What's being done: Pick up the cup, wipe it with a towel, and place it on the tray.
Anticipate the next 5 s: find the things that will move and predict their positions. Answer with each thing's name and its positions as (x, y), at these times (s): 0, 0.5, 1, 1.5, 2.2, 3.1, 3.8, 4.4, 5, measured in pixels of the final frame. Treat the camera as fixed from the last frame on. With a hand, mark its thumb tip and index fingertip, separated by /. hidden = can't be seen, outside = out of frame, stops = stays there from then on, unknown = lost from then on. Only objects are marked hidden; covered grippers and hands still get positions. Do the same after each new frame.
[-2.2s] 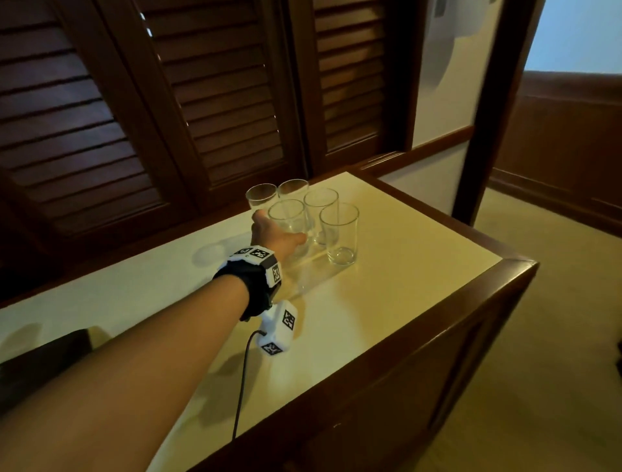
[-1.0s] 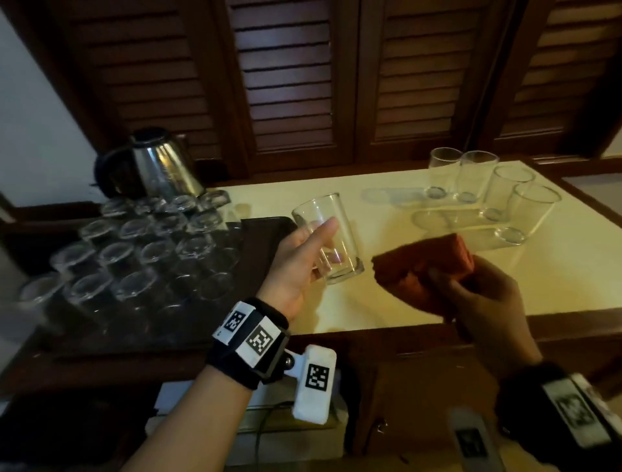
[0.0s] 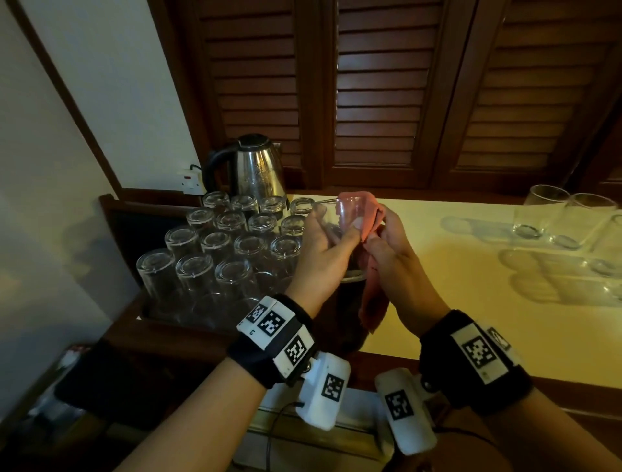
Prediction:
clear drinking glass: (344, 239) (353, 246) (352, 253) (357, 257) (345, 260) (346, 258) (338, 262) (338, 262) (343, 256)
pink towel: (369, 248) (371, 252) (370, 257) (372, 275) (363, 275) (364, 271) (355, 280) (347, 280) (358, 268)
left hand: (369, 214)/(329, 199) (391, 228)/(349, 209) (377, 230)/(341, 214) (375, 235)/(344, 217) (349, 230)/(315, 212) (340, 229)/(340, 230) (348, 234)/(343, 232) (331, 236)/(338, 238) (332, 235)/(339, 239)
right hand: (365, 228)/(361, 200) (383, 215)/(365, 203) (388, 220)/(356, 212) (386, 234)/(358, 220) (366, 243)/(349, 219) (369, 240)/(352, 217) (363, 243)/(339, 228) (363, 238)/(333, 234) (365, 236)/(344, 217)

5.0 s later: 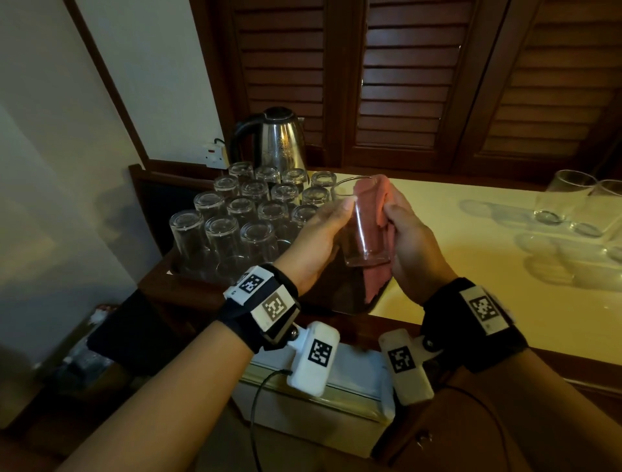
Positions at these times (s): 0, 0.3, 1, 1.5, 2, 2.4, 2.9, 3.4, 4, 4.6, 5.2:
clear drinking glass: (362, 221) (361, 224) (355, 227) (358, 226) (361, 214) (356, 220) (350, 217) (346, 233) (337, 244) (333, 247) (331, 247)
pink towel: (375, 234) (371, 244) (373, 232) (374, 238) (379, 250) (367, 263) (374, 262) (389, 187) (363, 236) (366, 249) (350, 257)
left hand: (353, 199)/(358, 206) (363, 192)/(369, 201) (365, 208)/(355, 204) (375, 207)/(364, 204) (362, 204)/(347, 198) (372, 240)/(351, 194) (370, 234)/(346, 191) (379, 234)/(369, 202) (379, 266)/(374, 207) (360, 256)/(371, 224) (364, 243)/(368, 218)
right hand: (384, 202)/(365, 185) (387, 201)/(358, 198) (377, 203)/(365, 181) (383, 206)/(361, 191) (393, 210)/(367, 210) (377, 220)/(348, 217) (383, 232)/(358, 229) (402, 177)/(392, 154) (378, 242)/(358, 243) (376, 250)/(355, 232) (349, 269)/(343, 247)

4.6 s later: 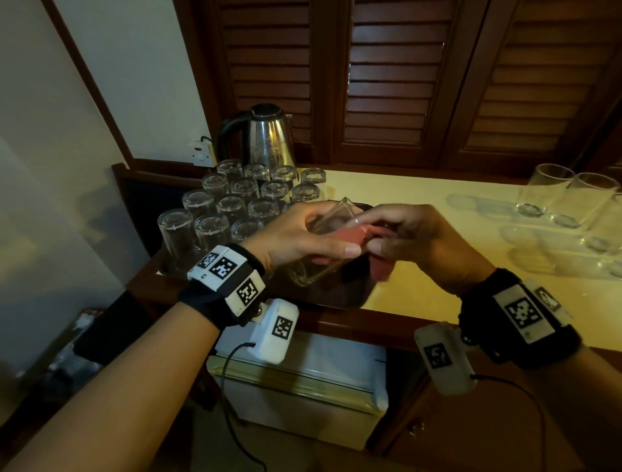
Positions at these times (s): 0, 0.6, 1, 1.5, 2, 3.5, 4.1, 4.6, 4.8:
clear drinking glass: (326, 242) (323, 242) (335, 220) (338, 199) (339, 195) (323, 203) (330, 206) (313, 223) (302, 225)
pink towel: (358, 243) (342, 252) (350, 218) (351, 206) (345, 202) (330, 206) (340, 210) (352, 233) (394, 251)
left hand: (352, 250)/(362, 218) (356, 237)/(358, 214) (345, 245)/(349, 205) (344, 225)/(337, 177) (344, 230)/(330, 168) (326, 234)/(309, 173) (335, 225)/(319, 189) (308, 252)/(309, 191) (300, 249)/(300, 196)
right hand: (368, 244)/(347, 227) (342, 264)/(335, 243) (349, 236)/(357, 211) (356, 213)/(352, 200) (356, 202)/(353, 200) (339, 207)/(338, 207) (342, 217)/(344, 212) (354, 229)/(348, 219) (396, 247)/(393, 240)

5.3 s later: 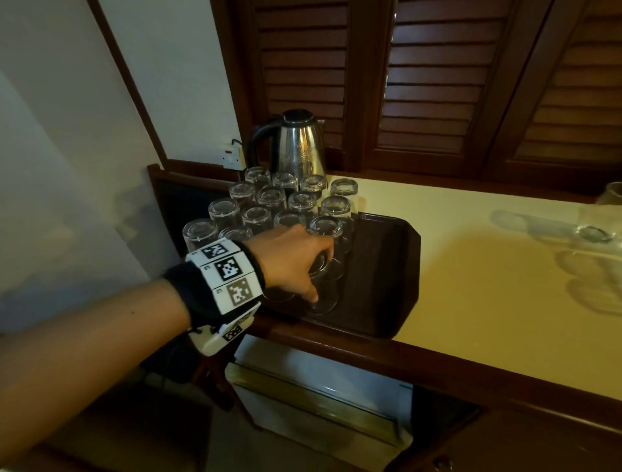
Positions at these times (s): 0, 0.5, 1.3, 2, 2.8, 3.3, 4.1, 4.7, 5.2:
clear drinking glass: (605, 213) (605, 213) (605, 213) (605, 213) hidden hidden (376, 198) (358, 205) (322, 187)
pink towel: hidden hidden hidden hidden hidden hidden (410, 211) (387, 219) (351, 201)

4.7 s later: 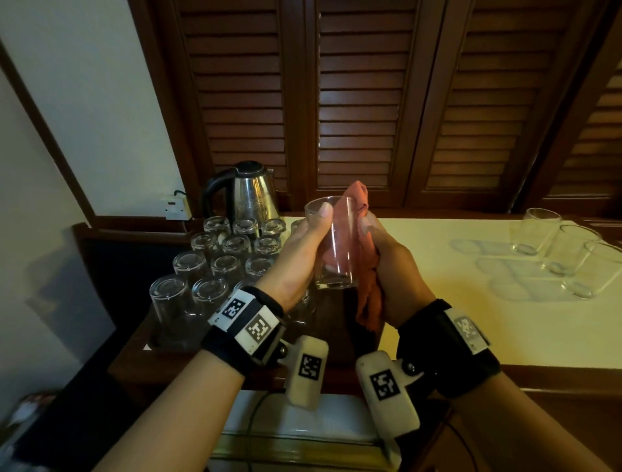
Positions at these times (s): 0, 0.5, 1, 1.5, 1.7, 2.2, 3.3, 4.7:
clear drinking glass: (333, 242) (302, 230) (284, 239) (303, 222) (326, 217) (359, 220) (367, 225) (375, 224)
pink towel: (361, 251) (329, 240) (311, 250) (331, 231) (351, 228) (382, 227) (389, 235) (395, 238)
left hand: (334, 202)/(343, 214) (311, 206)/(306, 195) (297, 218)/(297, 205) (309, 198)/(308, 190) (324, 197)/(311, 178) (360, 198)/(347, 189) (371, 197)/(370, 203) (376, 201)/(370, 207)
right hand: (358, 219)/(335, 205) (326, 205)/(311, 186) (307, 214)/(295, 194) (331, 198)/(307, 187) (351, 192)/(332, 179) (387, 195)/(369, 177) (388, 204)/(356, 206) (405, 207)/(370, 207)

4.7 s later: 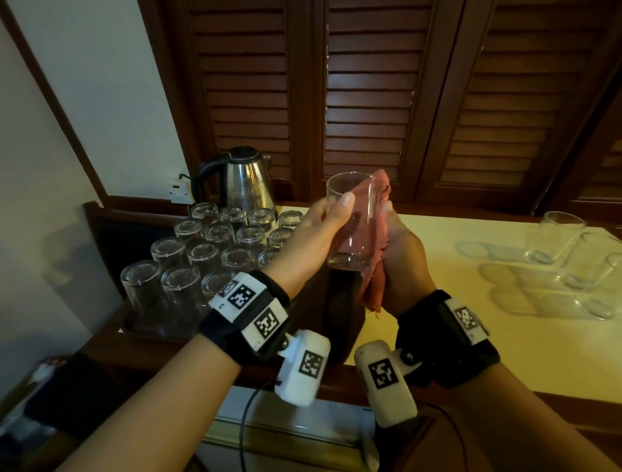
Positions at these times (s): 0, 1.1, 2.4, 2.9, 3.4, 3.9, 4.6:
clear drinking glass: (351, 221) (349, 221) (339, 219) (324, 232) (323, 257) (331, 261) (356, 228)
pink towel: (373, 237) (382, 258) (373, 256) (397, 208) (362, 264) (363, 257) (364, 235)
left hand: (347, 196)/(348, 202) (361, 222)/(344, 207) (363, 239)/(321, 190) (352, 235)/(337, 192) (358, 288)/(354, 215) (364, 281)/(359, 226) (354, 243)/(347, 205)
right hand: (385, 204)/(350, 202) (393, 221)/(355, 222) (369, 234)/(347, 223) (404, 228)/(403, 184) (372, 257)/(345, 261) (378, 244)/(359, 239) (363, 250)/(361, 227)

